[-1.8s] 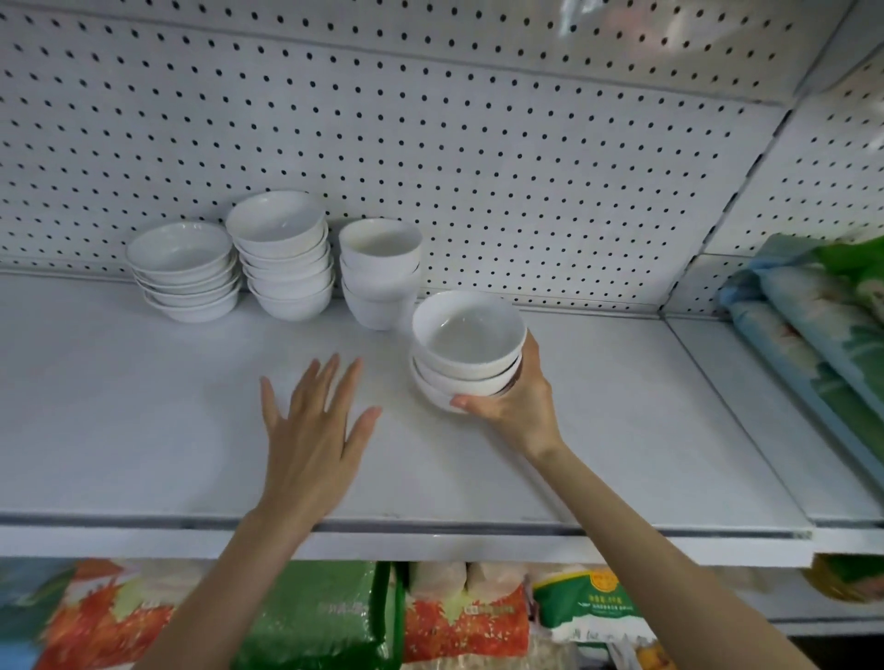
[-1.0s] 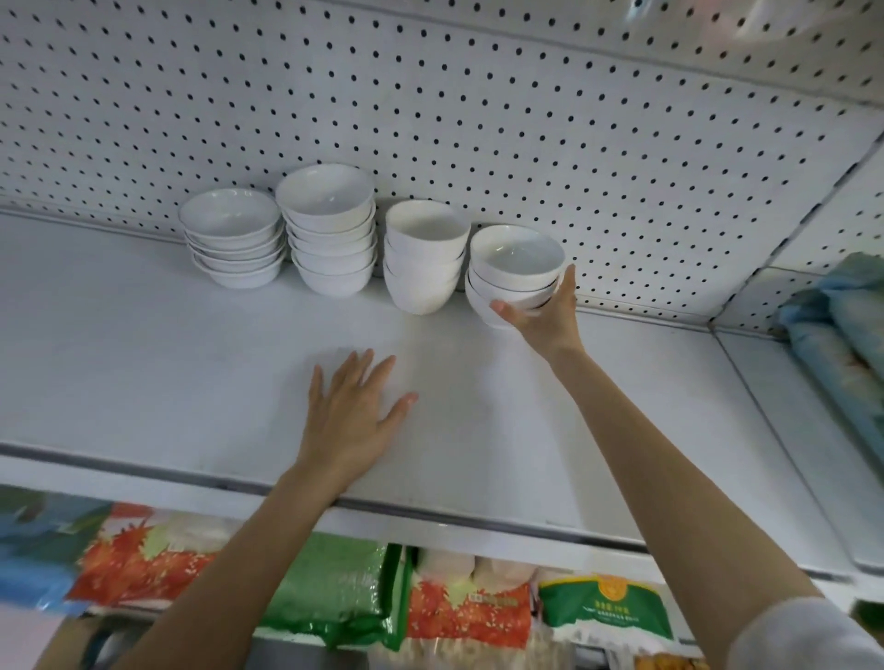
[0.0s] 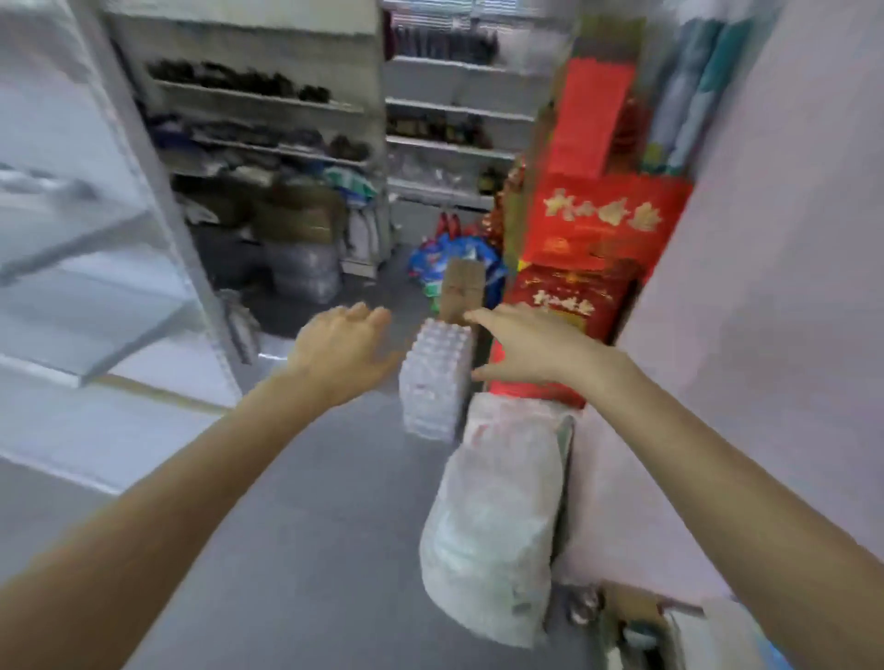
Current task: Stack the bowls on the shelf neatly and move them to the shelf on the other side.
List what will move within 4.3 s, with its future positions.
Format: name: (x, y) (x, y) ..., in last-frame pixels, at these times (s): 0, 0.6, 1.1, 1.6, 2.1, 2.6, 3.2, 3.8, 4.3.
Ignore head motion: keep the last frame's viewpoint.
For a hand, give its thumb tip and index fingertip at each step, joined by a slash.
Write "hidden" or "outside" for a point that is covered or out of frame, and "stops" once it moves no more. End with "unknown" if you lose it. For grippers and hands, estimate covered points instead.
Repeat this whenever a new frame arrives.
left hand: (401, 351)/(386, 316) outside outside outside outside outside outside outside outside
right hand: (468, 374)/(463, 312) (5, 258)/outside outside outside outside outside outside outside outside

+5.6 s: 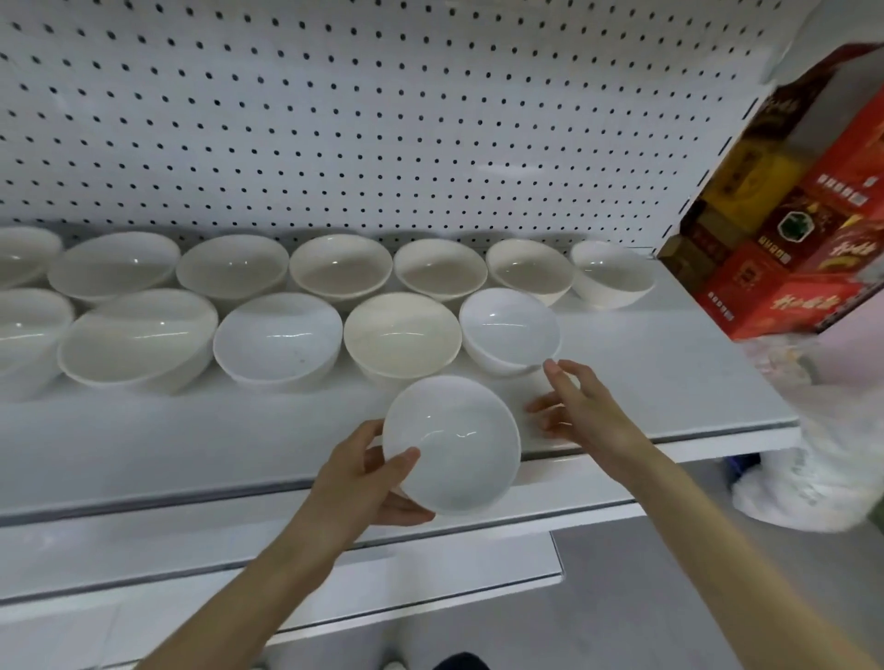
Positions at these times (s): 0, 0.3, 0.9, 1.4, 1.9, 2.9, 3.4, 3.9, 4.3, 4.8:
white ceramic bowl: (450, 443) (450, 445) (496, 421) (514, 426) (522, 437) (518, 438) (531, 388) (526, 377) stops
white ceramic bowl: (510, 332) (508, 331) (585, 332) (550, 362) (532, 383) (523, 385) (535, 342) stops
left hand: (418, 456)/(414, 429) (414, 452)/(418, 429) (466, 424)/(467, 410) (484, 380)/(485, 360) (500, 406)/(469, 343) (486, 388)/(478, 356) (525, 353)/(498, 327) (475, 367)/(476, 346) (234, 385)/(253, 385) (207, 365)/(212, 329)
right hand: (542, 360)/(550, 360) (526, 341)/(523, 356) (615, 365)/(598, 356) (596, 379)/(588, 328) (571, 387)/(559, 351) (560, 391)/(540, 389) (555, 373)/(558, 352) (561, 359)/(590, 299) (345, 380)/(367, 280) (285, 387)/(300, 279)

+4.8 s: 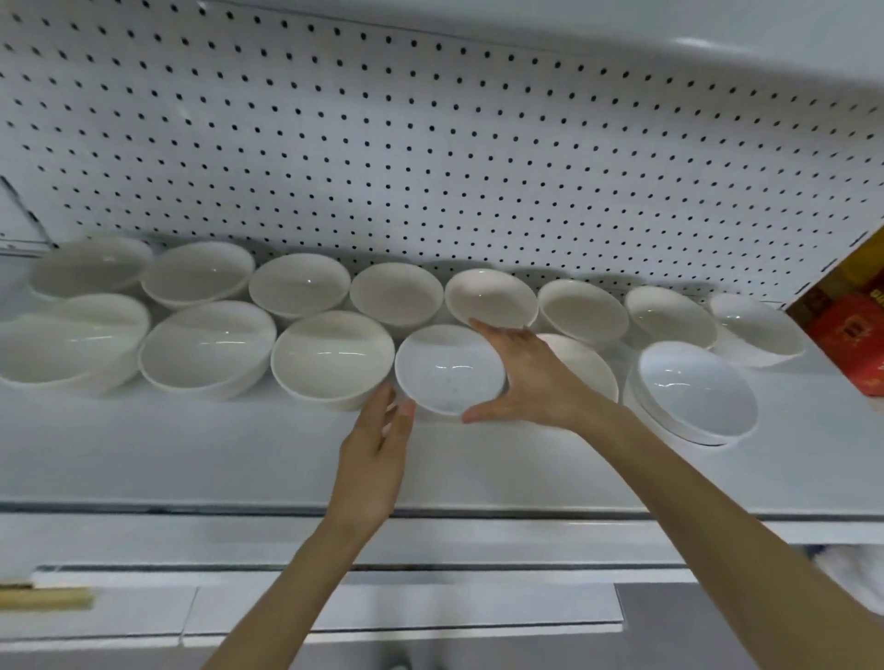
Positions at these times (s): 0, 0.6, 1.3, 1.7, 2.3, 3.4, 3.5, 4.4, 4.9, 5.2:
white ceramic bowl: (677, 431) (677, 431) (677, 431) (677, 431) (677, 431) (691, 444) (689, 445) outside outside outside
white ceramic bowl: (695, 392) (695, 392) (695, 392) (695, 392) (695, 392) (720, 433) (718, 434) outside outside outside
white bowl with dark specks: (449, 370) (454, 376) (745, 362) (764, 371) (747, 378) (731, 381) (728, 380) outside outside outside
left hand: (408, 395)/(406, 360) (412, 416)/(410, 365) (668, 391)/(667, 337) (709, 390)/(705, 351) (721, 411)/(683, 363) (708, 420)/(666, 377) (699, 414)/(660, 373) outside outside outside
right hand: (459, 420)/(470, 316) (463, 445)/(499, 318) (745, 415)/(810, 308) (757, 420)/(797, 326) (748, 431)/(768, 337) (755, 430)/(728, 357) (750, 431)/(720, 361) outside outside outside

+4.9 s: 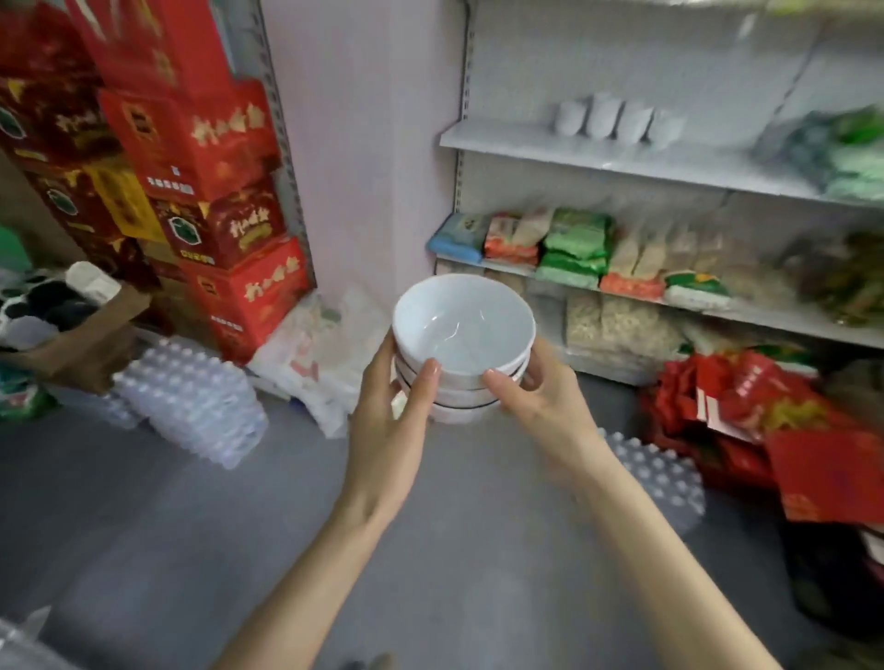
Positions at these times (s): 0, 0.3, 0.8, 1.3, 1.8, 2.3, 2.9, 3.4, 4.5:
white ceramic bowl: (461, 412) (565, 308) (650, 211) (652, 171) (666, 158) (675, 166) (686, 169) (687, 174) (703, 151)
white ceramic bowl: (461, 397) (567, 295) (655, 199) (656, 162) (669, 149) (678, 158) (689, 161) (692, 166) (706, 144)
white bowl with dark specks: (463, 329) (583, 232) (669, 148) (670, 119) (680, 112) (689, 123) (701, 127) (703, 133) (714, 119)
left hand: (436, 358)/(411, 315) (567, 238)/(548, 218) (657, 147)/(644, 136) (663, 119)/(649, 116) (674, 109)/(662, 111) (682, 121)/(671, 119) (694, 123)/(688, 118) (668, 122)/(664, 119) (672, 127)/(671, 111)
right hand: (479, 377)/(488, 328) (588, 261)/(601, 233) (665, 164)/(684, 153) (670, 128)/(680, 124) (678, 123)/(691, 114) (688, 134)/(699, 127) (693, 151)/(711, 135) (693, 149)/(716, 137) (701, 135)/(733, 124)

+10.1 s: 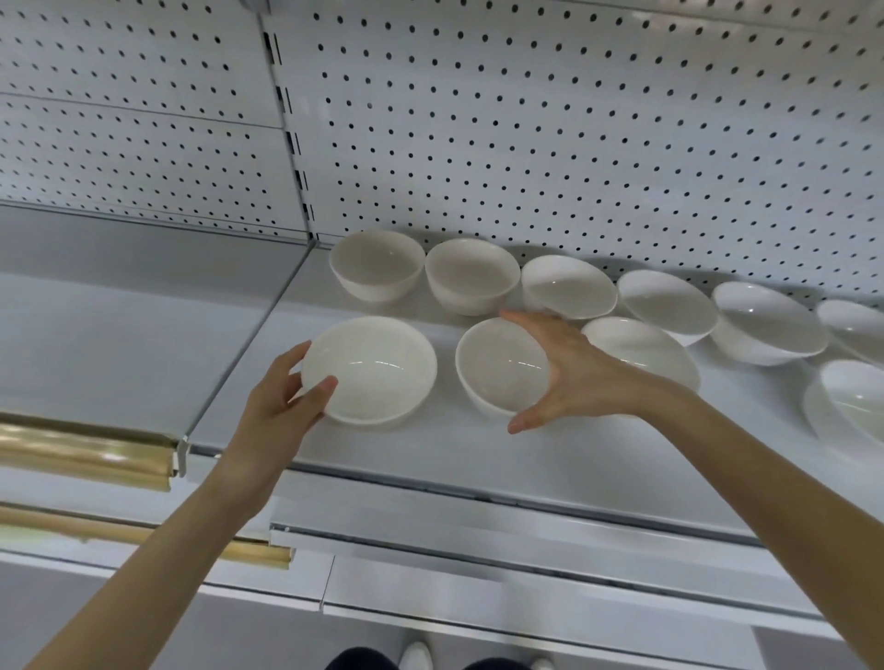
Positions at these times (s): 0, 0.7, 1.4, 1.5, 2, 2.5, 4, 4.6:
cream ceramic bowl: (369, 370) (397, 404) (390, 409) (394, 409) (492, 414) (502, 412) (513, 416) (506, 419)
off-white ceramic bowl: (506, 366) (399, 341) (396, 360) (398, 362) (493, 369) (502, 370) (510, 402) (505, 406)
cream ceramic bowl: (644, 358) (644, 358) (644, 358) (644, 358) (644, 358) (632, 369) (520, 344) (511, 353)
left hand: (329, 380)/(326, 341) (313, 350)/(340, 331) (350, 338)/(369, 319) (356, 340)/(375, 323) (442, 341)/(461, 327) (454, 331)/(477, 325) (460, 320)/(478, 303) (453, 328)/(473, 313)
right hand: (506, 431)/(500, 310) (398, 404)/(397, 261) (392, 424)/(389, 288) (396, 424)/(391, 287) (578, 345)/(618, 281) (659, 381)/(640, 398) (538, 390)/(562, 314) (532, 398)/(539, 326)

